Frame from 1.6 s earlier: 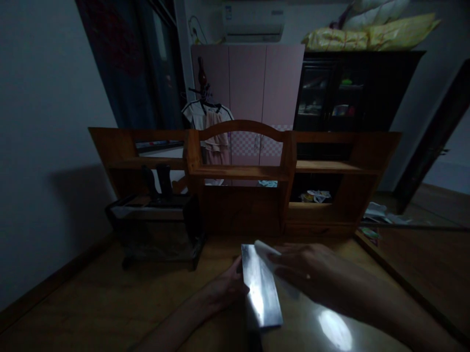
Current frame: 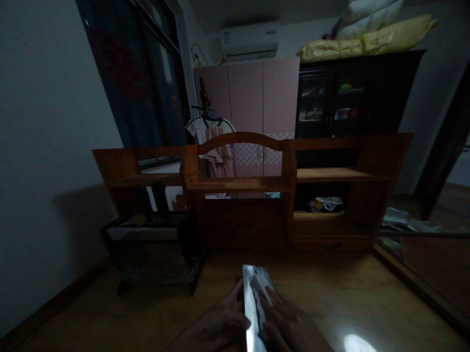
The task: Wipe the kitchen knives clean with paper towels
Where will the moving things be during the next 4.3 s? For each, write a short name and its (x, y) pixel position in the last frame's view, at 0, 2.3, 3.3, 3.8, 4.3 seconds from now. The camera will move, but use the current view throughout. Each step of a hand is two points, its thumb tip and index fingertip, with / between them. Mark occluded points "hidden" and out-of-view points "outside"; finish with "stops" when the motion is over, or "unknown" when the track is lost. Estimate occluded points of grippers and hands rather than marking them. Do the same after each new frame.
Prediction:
steel cleaver with black handle: (255, 325) (256, 338) (257, 338) (253, 330) (255, 320)
folded white paper towel: (261, 293) (268, 309) (269, 295) (262, 298) (249, 330)
left hand: (250, 332)/(257, 277) (245, 328)/(254, 275) (245, 324)/(254, 273) (243, 305)/(242, 268) (240, 291)/(242, 268)
right hand: (268, 329)/(258, 293) outside/(259, 312) (271, 331)/(269, 286) (271, 333)/(261, 292) outside/(246, 318)

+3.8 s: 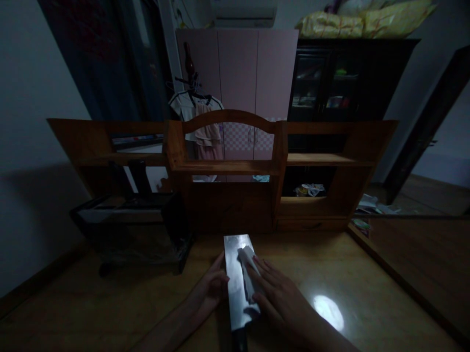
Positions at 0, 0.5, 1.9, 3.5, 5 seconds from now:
steel cleaver with black handle: (239, 298) (242, 290) stops
folded white paper towel: (249, 271) (236, 298) (234, 284) hidden (245, 289)
left hand: (231, 278)/(231, 246) (228, 267)/(230, 247) (229, 259)/(237, 265) (228, 259)/(236, 257) (234, 267)/(238, 259)
right hand: (256, 300)/(248, 266) (246, 342)/(233, 289) (242, 337)/(231, 284) unknown

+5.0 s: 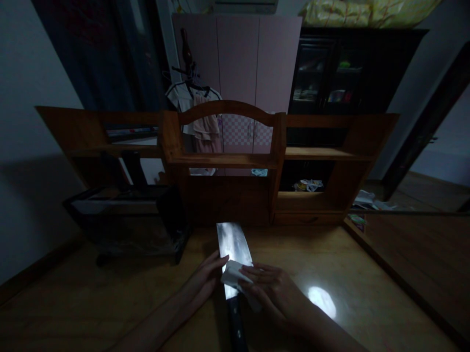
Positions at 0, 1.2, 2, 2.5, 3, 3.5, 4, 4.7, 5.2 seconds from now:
steel cleaver with black handle: (234, 278) (234, 278) (235, 291) (234, 289) (236, 287) (233, 287) stops
folded white paper towel: (239, 280) (230, 284) (243, 257) (228, 287) (262, 327) (238, 265) (234, 279) (264, 308) (235, 277)
left hand: (229, 258)/(233, 252) (229, 259)/(231, 249) (235, 269)/(243, 257) (227, 252)/(240, 261) (229, 254)/(239, 259) (230, 255)/(239, 256) (228, 252)/(237, 261) (228, 256)/(233, 256) (229, 258)/(236, 258)
right hand: (254, 291)/(236, 282) (249, 307)/(229, 291) (252, 292)/(244, 258) (249, 316)/(235, 311) (262, 288)/(268, 315) (253, 291)/(242, 266) (250, 303)/(236, 297) (270, 264)/(271, 304) (248, 296)/(233, 277)

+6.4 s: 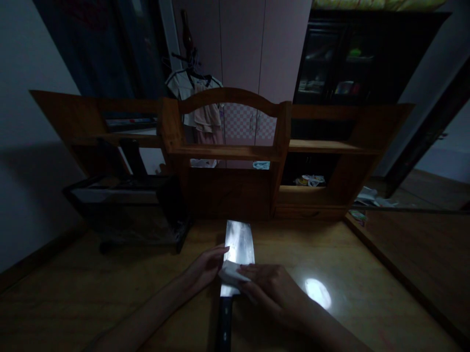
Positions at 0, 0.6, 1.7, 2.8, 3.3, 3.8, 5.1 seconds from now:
folded white paper towel: (234, 275) (236, 267) hidden (241, 260) (243, 246) (234, 257) (228, 217)
left hand: (229, 249)/(234, 252) (232, 250)/(235, 251) (229, 241)/(241, 249) (226, 246)/(230, 248) (225, 261)/(238, 244) (226, 257)/(233, 254) (230, 272)/(237, 246)

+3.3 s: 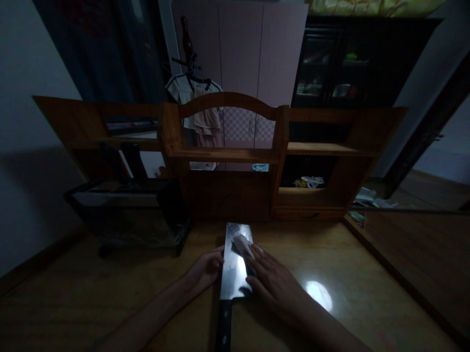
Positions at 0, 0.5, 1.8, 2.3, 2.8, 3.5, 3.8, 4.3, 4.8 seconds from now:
folded white paper towel: (243, 248) (234, 260) (228, 220) (221, 220) (217, 237) (223, 231) (242, 229) (227, 220) (239, 220)
left hand: (225, 264)/(238, 247) (226, 260)/(233, 257) (230, 275)/(238, 249) stops
right hand: (250, 282)/(244, 251) (239, 316)/(232, 263) (229, 232)/(225, 218) (222, 240)/(219, 222) (221, 262)/(217, 239) (223, 253)/(220, 234) (232, 248)/(232, 230) (225, 242)/(224, 222) (236, 242)/(236, 223)

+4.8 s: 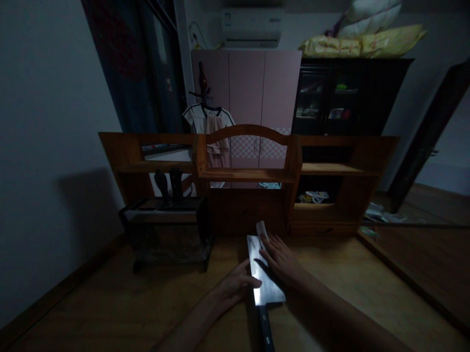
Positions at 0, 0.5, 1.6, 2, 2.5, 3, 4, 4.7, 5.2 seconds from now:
folded white paper towel: (262, 235) (251, 252) (268, 254) (258, 253) (259, 256) (271, 250) (254, 278) (262, 271) (267, 288)
left hand: (260, 287)/(264, 260) (258, 286)/(263, 259) (263, 286)/(266, 261) (262, 287)/(267, 260) (263, 287)/(267, 261) (264, 289)/(267, 262) (249, 261)/(252, 263) (250, 256)/(255, 258) (255, 260)/(261, 259)
right hand: (262, 255)/(259, 237) (258, 278)/(250, 256) (270, 280)/(265, 258) (261, 280)/(256, 257) (262, 287)/(257, 261) (268, 274)/(267, 252) (269, 312)/(255, 280) (278, 303)/(263, 276) (287, 310)/(266, 294)

